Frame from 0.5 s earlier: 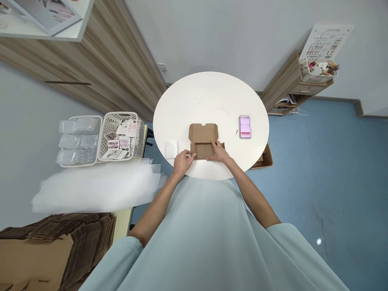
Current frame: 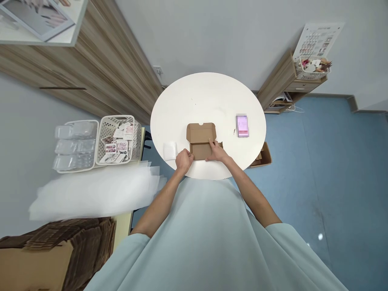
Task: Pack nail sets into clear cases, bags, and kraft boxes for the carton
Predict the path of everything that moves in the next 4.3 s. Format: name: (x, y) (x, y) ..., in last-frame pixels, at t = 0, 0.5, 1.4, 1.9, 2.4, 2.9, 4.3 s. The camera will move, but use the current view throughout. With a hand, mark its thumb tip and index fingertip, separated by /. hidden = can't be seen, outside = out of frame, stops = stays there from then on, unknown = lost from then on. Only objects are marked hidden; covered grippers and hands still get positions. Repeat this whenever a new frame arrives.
white wrapped nail set packet: (170, 150) (170, 150) (170, 150) (170, 150) (170, 148) (171, 150) (203, 149)
left hand: (190, 155)/(190, 155) (190, 155)/(191, 155) (191, 155)/(191, 155) (192, 156)/(192, 155) (178, 150)/(173, 149) (174, 151)/(165, 151) (199, 156)/(201, 150)
right hand: (204, 161)/(208, 138) (212, 153)/(214, 141) (213, 149)/(215, 151) (216, 150)/(216, 153) (218, 148)/(221, 152) (222, 150)/(223, 154) (209, 154)/(207, 149)

